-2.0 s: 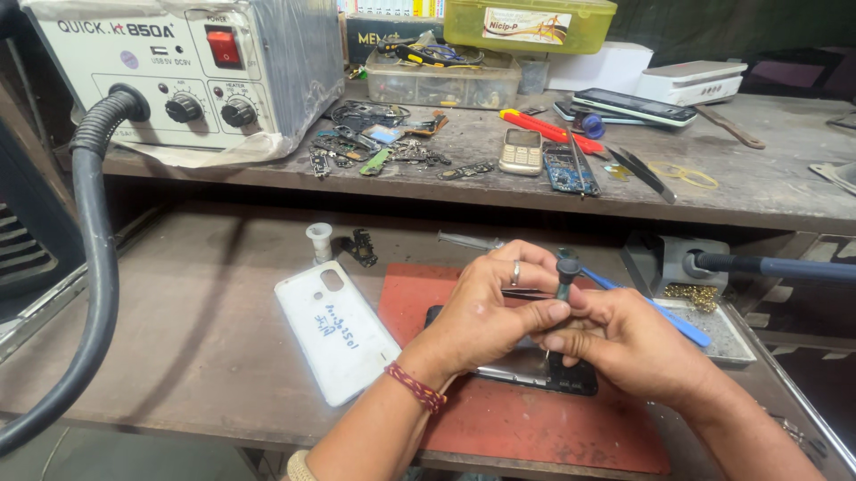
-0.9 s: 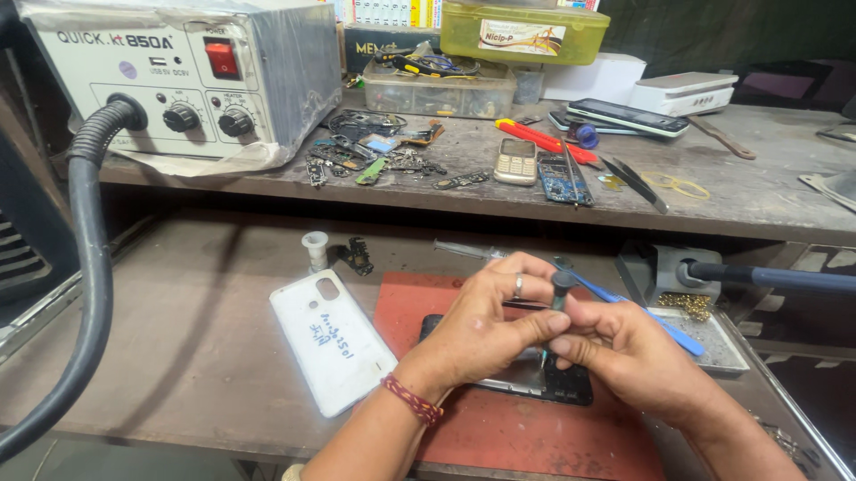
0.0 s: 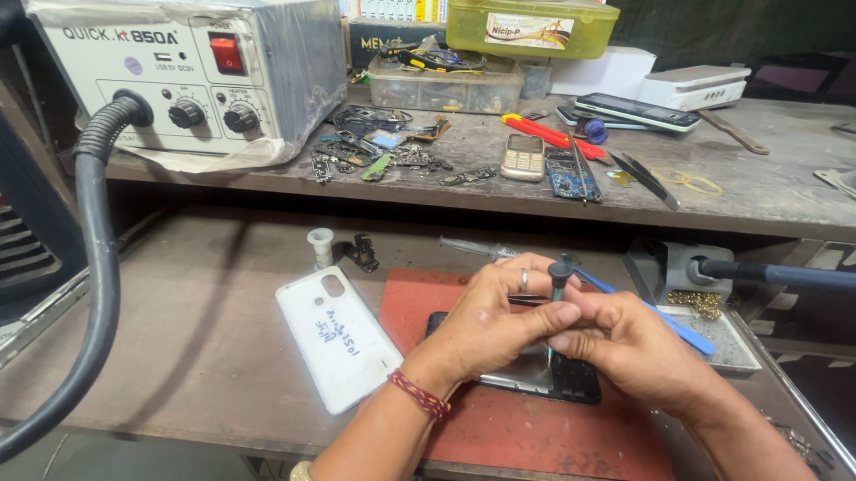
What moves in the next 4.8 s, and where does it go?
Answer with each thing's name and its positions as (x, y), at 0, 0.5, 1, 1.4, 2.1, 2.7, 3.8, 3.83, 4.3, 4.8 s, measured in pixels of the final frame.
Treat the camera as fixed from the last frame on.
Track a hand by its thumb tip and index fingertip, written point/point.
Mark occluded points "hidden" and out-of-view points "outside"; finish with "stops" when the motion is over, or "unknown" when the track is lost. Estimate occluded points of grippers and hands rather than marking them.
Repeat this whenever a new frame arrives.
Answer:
dark green precision screwdriver: (555, 314) (560, 316) (570, 318) (572, 309) (567, 312) (561, 320) (565, 317) (566, 317) (556, 309) (555, 315)
left hand: (577, 315)/(581, 300) (594, 329)/(564, 307) (580, 304)/(568, 287) (586, 304)/(560, 295) (576, 310)/(570, 300) (574, 307)/(588, 294) (572, 304)/(588, 300) (571, 305)/(586, 300) (562, 301)/(537, 289) (572, 301)/(584, 291)
right hand: (553, 346)/(534, 328) (554, 352)/(537, 330) (565, 343)/(557, 345) (560, 341)/(553, 328) (564, 344)/(543, 322) (553, 346)/(538, 340) (558, 340)/(540, 324) (558, 340)/(540, 322) (547, 344)/(537, 318) (551, 343)/(538, 345)

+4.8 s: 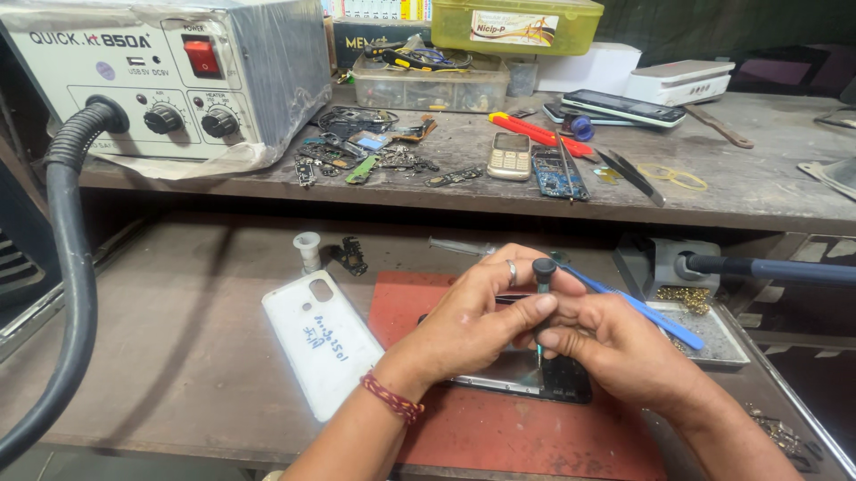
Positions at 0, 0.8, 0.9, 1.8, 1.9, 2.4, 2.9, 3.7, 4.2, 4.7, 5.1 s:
left hand: (557, 298)/(570, 287) (560, 320)/(534, 296) (550, 300)/(559, 285) (577, 317)/(548, 299) (572, 314)/(546, 305) (566, 314)/(561, 304) (580, 321)/(511, 312) (558, 318)/(561, 296) (576, 322)/(521, 309) (559, 311)/(572, 292) (559, 318)/(517, 308)
right hand: (540, 341)/(527, 342) (541, 339)/(535, 343) (547, 337)/(535, 337) (551, 341)/(549, 338) (546, 346)/(543, 346) (553, 338)/(535, 333) (537, 341)/(538, 343) (549, 341)/(532, 333) (545, 349)/(538, 345) (546, 351)/(523, 344) (541, 354)/(526, 337)

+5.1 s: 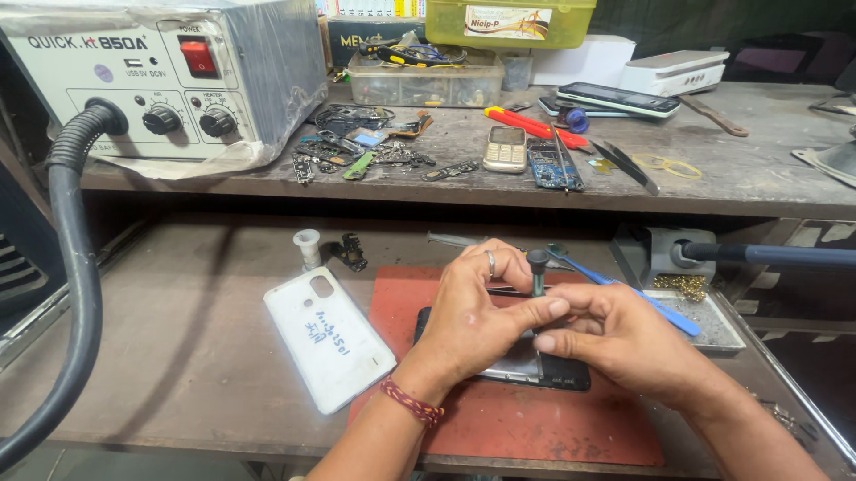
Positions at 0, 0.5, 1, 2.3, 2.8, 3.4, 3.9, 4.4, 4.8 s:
left hand: (561, 308)/(519, 299) (565, 309)/(579, 298) (570, 326)/(550, 301) (553, 299)/(556, 286) (567, 302)/(519, 292) (553, 284)/(571, 278) (566, 299)/(541, 286) (547, 282)/(563, 270) (554, 286)/(527, 276)
right hand: (543, 344)/(528, 328) (549, 330)/(525, 312) (561, 327)/(534, 328) (549, 328)/(519, 296) (533, 333)/(532, 323) (550, 320)/(533, 321) (548, 330)/(541, 315) (546, 322)/(530, 330) (543, 329)/(526, 307)

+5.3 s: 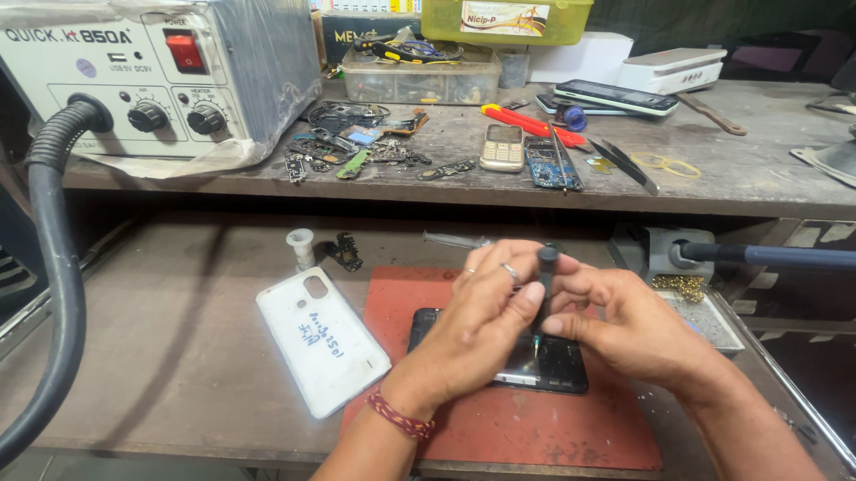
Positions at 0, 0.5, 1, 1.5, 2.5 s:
left hand: (540, 292)/(557, 273) (548, 299)/(526, 283) (568, 312)/(509, 297) (541, 281)/(542, 276) (554, 303)/(523, 287)
right hand: (541, 325)/(524, 301) (555, 344)/(534, 291) (532, 340)/(515, 321) (533, 333)/(536, 338) (534, 333)/(518, 312)

